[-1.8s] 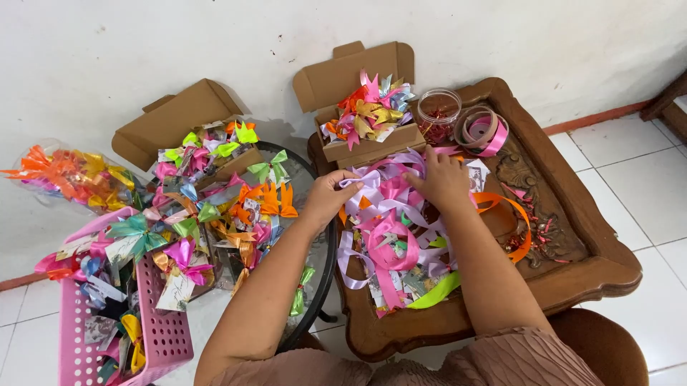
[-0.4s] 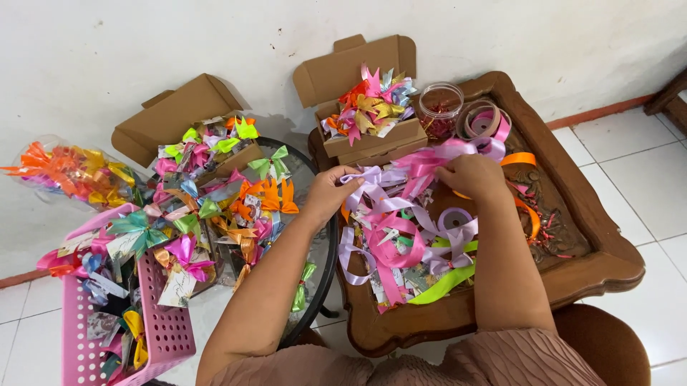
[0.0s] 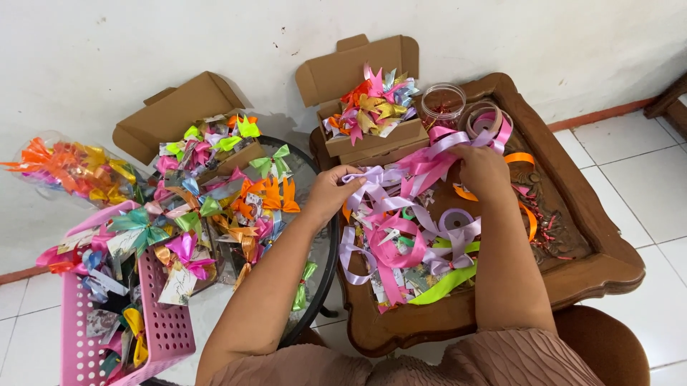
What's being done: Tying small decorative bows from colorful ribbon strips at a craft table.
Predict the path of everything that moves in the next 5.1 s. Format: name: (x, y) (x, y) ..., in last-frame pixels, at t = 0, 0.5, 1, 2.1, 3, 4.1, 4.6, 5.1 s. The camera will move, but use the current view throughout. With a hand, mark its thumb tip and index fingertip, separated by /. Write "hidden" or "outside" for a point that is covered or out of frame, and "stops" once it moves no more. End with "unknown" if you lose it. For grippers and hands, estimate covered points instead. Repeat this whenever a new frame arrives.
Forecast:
long orange ribbon: (521, 200) (520, 192) (534, 209) stops
bunch of pink and lilac ribbons: (438, 157) (438, 158) (440, 159) (451, 153) stops
right hand: (467, 162)/(449, 154) (465, 169)/(460, 172) (464, 174)/(469, 163) (431, 166)/(426, 164) (374, 181)/(375, 179) (372, 171)/(373, 170) (370, 175)/(374, 171) (376, 183)/(373, 179)

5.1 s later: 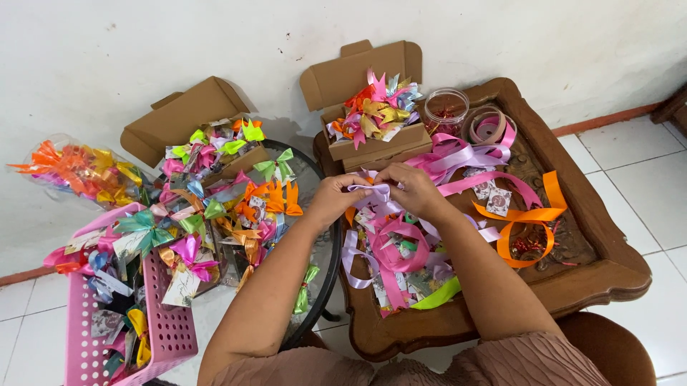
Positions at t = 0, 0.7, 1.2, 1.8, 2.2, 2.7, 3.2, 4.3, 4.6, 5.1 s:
lavender ribbon bow: (374, 191) (371, 190) (370, 188) (366, 177) (363, 179) (360, 184) (360, 183) (357, 173) (355, 172) (360, 179)
small red twist tie: hidden (376, 178) (371, 176) (365, 173) (365, 175) (364, 175) (364, 175) (348, 173) (351, 174) (354, 175)
left hand: (372, 191)/(372, 185) (371, 190)/(371, 184) (370, 188)/(368, 182) (362, 182)/(364, 176) (359, 183)/(365, 177) (358, 182)/(364, 178) (363, 184)/(368, 166) (349, 174)/(352, 169) (346, 174)/(350, 167) (358, 173)/(356, 168)
right hand: (378, 187)/(376, 183) (385, 172)/(384, 161) (379, 190)/(375, 188) (382, 175)/(378, 174) (369, 183)/(368, 180) (368, 183)/(366, 175) (371, 183)/(371, 181) (367, 186)/(368, 189) (355, 192)/(351, 198) (353, 187)/(352, 194)

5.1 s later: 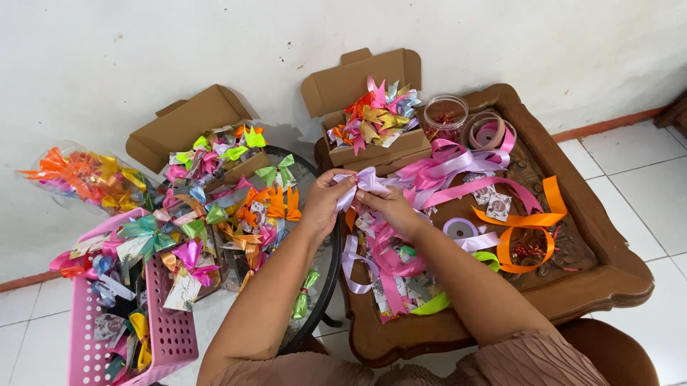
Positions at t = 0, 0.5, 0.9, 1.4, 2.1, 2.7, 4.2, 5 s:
lavender ribbon bow: (361, 183) (367, 200) (367, 202) (367, 204) (364, 187) (362, 191) (369, 207) (365, 207)
left hand: (359, 177)/(356, 173) (368, 193)/(364, 185) (370, 200)/(368, 192) (366, 203)/(366, 196) (363, 184)/(363, 178) (366, 185)/(365, 178) (372, 200)/(374, 195) (369, 198)/(370, 195)
right hand: (354, 191)/(353, 198) (376, 194)/(371, 195) (382, 195)/(377, 193) (377, 191)/(372, 194) (369, 182)/(368, 183) (368, 184)/(371, 188) (371, 180)/(370, 184) (371, 186)/(369, 189)

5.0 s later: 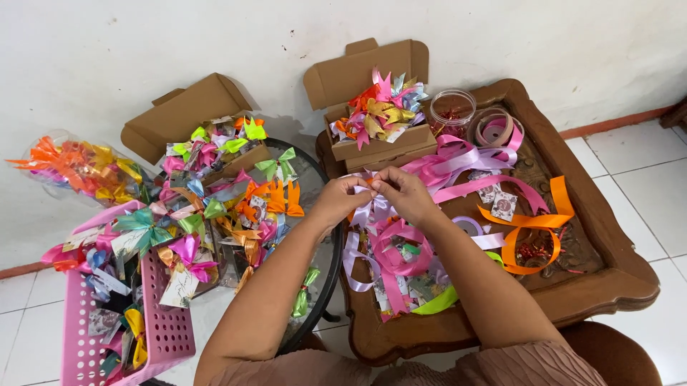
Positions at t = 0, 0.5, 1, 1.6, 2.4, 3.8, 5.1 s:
lavender ribbon bow: (368, 205) (368, 199) (368, 201) (364, 196) (364, 195) (354, 190) (359, 189)
left hand: (372, 196)/(374, 192) (371, 194)/(372, 191) (372, 196)/(373, 192) (371, 194)/(373, 189) (371, 194)/(372, 190) (361, 180)/(361, 177) (364, 181)/(363, 179)
right hand: (375, 183)/(372, 186) (374, 180)/(372, 184) (375, 179)/(372, 183) (375, 179)/(371, 181) (374, 181)/(372, 182) (364, 192)/(364, 192) (366, 190)/(362, 179)

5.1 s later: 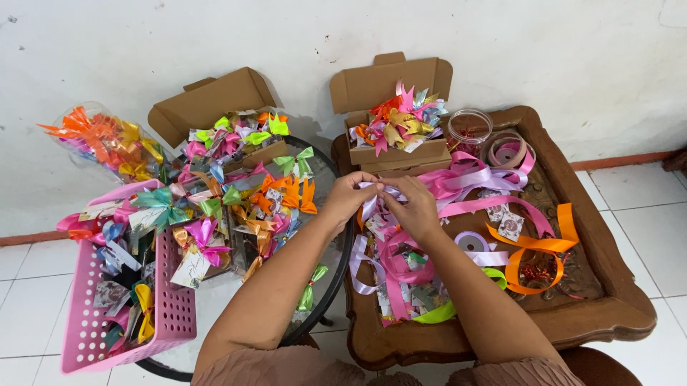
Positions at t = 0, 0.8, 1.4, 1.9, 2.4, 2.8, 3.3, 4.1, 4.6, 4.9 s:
lavender ribbon bow: (376, 193) (375, 193) (380, 185) (378, 180) (380, 180) (389, 184) (398, 162) (362, 126) stops
short orange ribbon strip: hidden (362, 199) (362, 199) (362, 199) (362, 199) (362, 199) (362, 199) (362, 199) (365, 182) (369, 176)
left hand: (382, 185)/(380, 184) (380, 185)/(381, 179) (380, 185)/(379, 180) (375, 180)/(373, 176) (375, 179)/(372, 174) (380, 180)/(380, 175) (370, 174)/(376, 174) (367, 172)/(374, 174) (371, 177)/(377, 175) (376, 175)/(382, 167)
right hand: (382, 195)/(379, 183) (385, 189)/(386, 175) (389, 189)/(395, 164) (390, 187)/(396, 171) (376, 195)/(380, 184) (381, 194)/(387, 180) (392, 168)/(403, 152) (381, 146)/(388, 143) (382, 195)/(389, 195) (388, 191)/(386, 189)

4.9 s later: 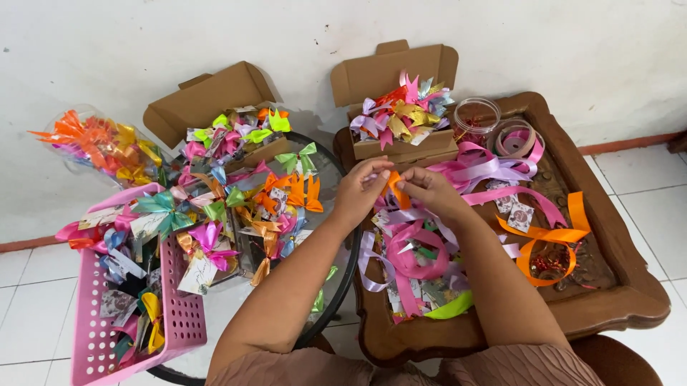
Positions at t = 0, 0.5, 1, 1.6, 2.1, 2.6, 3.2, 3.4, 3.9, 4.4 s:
short orange ribbon strip: (394, 182) (423, 197) (436, 165) (424, 170) (422, 176) (442, 182) (432, 179) (421, 175) (422, 173) (415, 174)
left hand: (386, 171)/(392, 162) (401, 190)/(399, 201) (386, 171)/(396, 173) (388, 169)/(393, 171) (385, 175)/(386, 178) (404, 212)/(402, 208) (389, 175)/(388, 171) (392, 176)/(391, 173) (399, 184)/(395, 174) (390, 175)/(387, 167)
right hand: (397, 187)/(395, 185) (407, 185)/(406, 191) (431, 156)/(428, 165) (400, 180)/(393, 176) (411, 170)/(401, 182) (433, 158)/(425, 164) (401, 200)/(404, 198) (396, 186)/(402, 183) (399, 178)/(404, 175) (399, 181)/(399, 182)

